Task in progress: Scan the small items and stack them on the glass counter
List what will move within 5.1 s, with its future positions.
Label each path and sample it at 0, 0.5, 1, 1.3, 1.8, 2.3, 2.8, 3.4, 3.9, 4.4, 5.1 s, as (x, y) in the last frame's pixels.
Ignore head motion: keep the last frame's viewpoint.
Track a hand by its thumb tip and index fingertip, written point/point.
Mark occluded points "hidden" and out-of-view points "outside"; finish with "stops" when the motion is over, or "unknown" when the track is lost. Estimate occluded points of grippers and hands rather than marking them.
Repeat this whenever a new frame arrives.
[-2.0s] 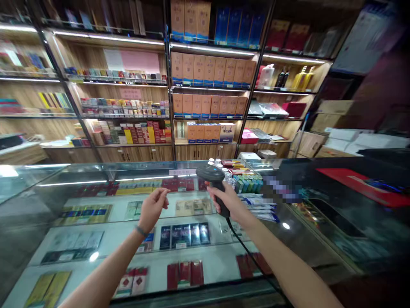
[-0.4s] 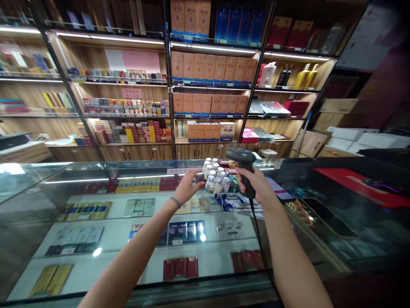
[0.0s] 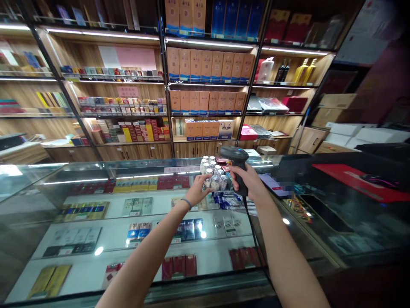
black corded barcode scanner: (236, 158) (208, 169) (181, 199) (180, 205) (187, 189) (187, 187) (193, 185) (217, 166) (236, 160) (213, 176) (182, 197)
small white bottle with blue-green label: (208, 181) (164, 180) (148, 182) (148, 181) (140, 177) (138, 171) (139, 168) stops
small white bottle with colorful label: hidden hidden hidden hidden hidden hidden hidden hidden (214, 181) (186, 179) (149, 184)
left hand: (212, 190)/(212, 177) (161, 179)/(160, 173) (145, 179)/(147, 173) (145, 179)/(147, 173) (145, 178)/(142, 172) (143, 171)/(136, 168) (146, 170)/(138, 165) (175, 177)/(169, 166) (219, 185)/(219, 175) (183, 175)/(179, 166) (146, 177)/(151, 172)
right hand: (228, 166)/(232, 170) (201, 178)/(204, 178) (180, 213)/(178, 196) (185, 220)/(178, 206) (181, 201)/(185, 201) (184, 199)/(187, 201) (188, 197)/(194, 198) (211, 176)/(213, 174) (229, 169)/(230, 167) unknown

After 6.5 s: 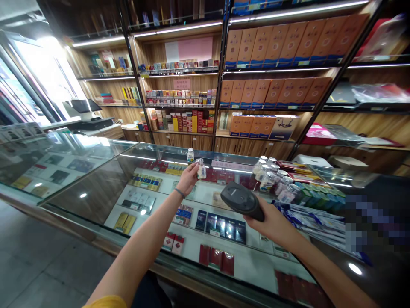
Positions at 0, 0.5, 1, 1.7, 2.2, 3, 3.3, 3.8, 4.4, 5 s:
black corded barcode scanner: (242, 201) (257, 187) (263, 187) (324, 171) (385, 183) (287, 165) (257, 180) (245, 199) (245, 196) (249, 192)
small white bottle with colorful label: (201, 169) (190, 160) stops
small white bottle with pale label: hidden hidden hidden hidden (269, 180) (229, 176) (205, 172) (200, 169) (200, 167) (187, 166)
left hand: (199, 165)/(199, 163) (193, 164)/(187, 160) (193, 160)/(187, 156) (216, 166)/(211, 156) (271, 187)/(268, 170) (231, 174)/(226, 165) (204, 171)/(206, 164) (198, 168)/(200, 162) (198, 168)/(198, 161) (190, 170)/(184, 165)
right hand: (245, 215)/(238, 198) (250, 201)/(257, 204) (256, 198)/(260, 202) (308, 182)/(308, 185) (366, 198)/(367, 200) (282, 178)/(287, 168) (257, 195)/(257, 177) (251, 214)/(245, 196) (249, 210)/(244, 192) (250, 205)/(247, 190)

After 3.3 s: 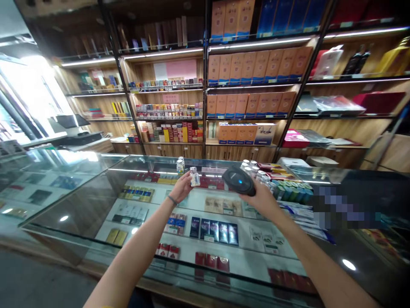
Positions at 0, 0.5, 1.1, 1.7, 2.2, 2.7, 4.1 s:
black corded barcode scanner: (239, 181) (230, 198) (231, 196) (234, 192) (237, 189) (244, 182) (284, 169)
small white bottle with pale label: (195, 177) (190, 175) (189, 173) (178, 174) (180, 168) stops
left hand: (193, 176)/(195, 170) (188, 174)/(190, 169) (188, 174)/(188, 168) (182, 177)/(176, 173) (183, 172)/(178, 168) (186, 167)/(177, 159) (228, 176)/(225, 169)
right hand: (239, 193)/(239, 177) (236, 211)/(230, 195) (235, 208)/(230, 193) (235, 203)/(233, 190) (237, 200)/(236, 188) (245, 193)/(243, 184) (279, 181)/(283, 183)

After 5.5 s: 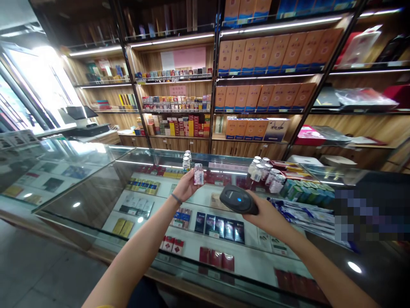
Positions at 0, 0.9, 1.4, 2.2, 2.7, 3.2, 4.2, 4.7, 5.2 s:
black corded barcode scanner: (238, 200) (243, 195) (245, 192) (254, 197) (260, 187) (320, 171) (304, 170) (257, 184) (247, 192)
small white bottle with pink label: (199, 175) (200, 176) (175, 165) (181, 157) stops
small white bottle with magenta label: hidden hidden hidden hidden hidden hidden (250, 175) (207, 175) (206, 172)
left hand: (194, 170)/(199, 169) (203, 177)/(200, 167) (180, 167)/(174, 160) (185, 159)/(180, 153) (179, 158)/(175, 153) (239, 168)/(237, 160) (243, 171)/(237, 163) (204, 170)/(208, 170) (202, 170)/(206, 171)
right hand: (245, 214)/(236, 194) (246, 208)/(240, 191) (248, 206)/(242, 189) (254, 208)/(247, 189) (257, 197)/(256, 188) (310, 184)/(316, 185) (294, 181)/(302, 185) (255, 197)/(254, 189) (250, 206)/(246, 190)

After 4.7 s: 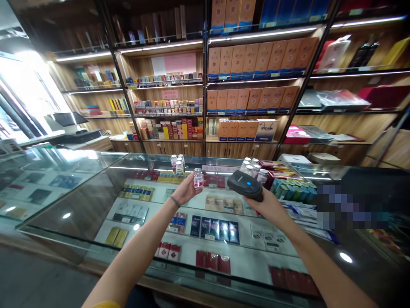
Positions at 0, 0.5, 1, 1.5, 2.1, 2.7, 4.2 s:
black corded barcode scanner: (245, 185) (237, 193) (235, 199) (240, 194) (243, 194) (246, 192) (303, 166)
small white bottle with magenta label: (198, 179) (198, 176) (195, 175) (170, 158) (172, 166) stops
left hand: (196, 174)/(200, 174) (194, 174)/(198, 174) (192, 173)/(196, 173) (172, 160)/(169, 156) (175, 170)/(169, 165) (173, 170)/(171, 163) (262, 179)/(262, 173)
right hand: (244, 198)/(244, 190) (240, 206)/(236, 191) (241, 212)/(234, 196) (242, 206)/(238, 189) (244, 204)/(242, 190) (246, 202)/(244, 187) (293, 176)/(300, 180)

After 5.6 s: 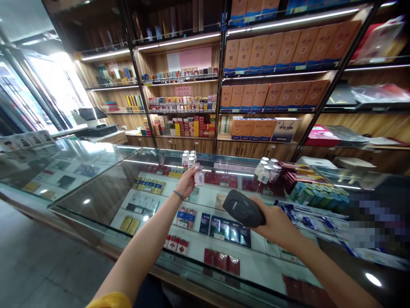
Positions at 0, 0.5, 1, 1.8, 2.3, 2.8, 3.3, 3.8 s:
black corded barcode scanner: (244, 209) (250, 203) (252, 201) (256, 199) (299, 175) (346, 170) (338, 169) (299, 174)
small white bottle with pink label: (199, 176) (179, 169) (181, 169) (183, 163) stops
small white-capped bottle: hidden hidden hidden hidden hidden (267, 173) (266, 170) (232, 178)
left hand: (197, 168)/(200, 164) (183, 167)/(177, 162) (185, 174)/(180, 166) (187, 169)/(183, 162) (187, 159)/(183, 152) (261, 171)/(258, 158) (265, 180)/(267, 167) (232, 180)/(226, 168)
right hand: (251, 221)/(242, 204) (254, 213)/(248, 195) (255, 212)/(251, 193) (258, 209)/(254, 192) (291, 187)/(292, 183) (330, 179)/(340, 188) (325, 180)/(331, 186) (293, 185)/(293, 177)

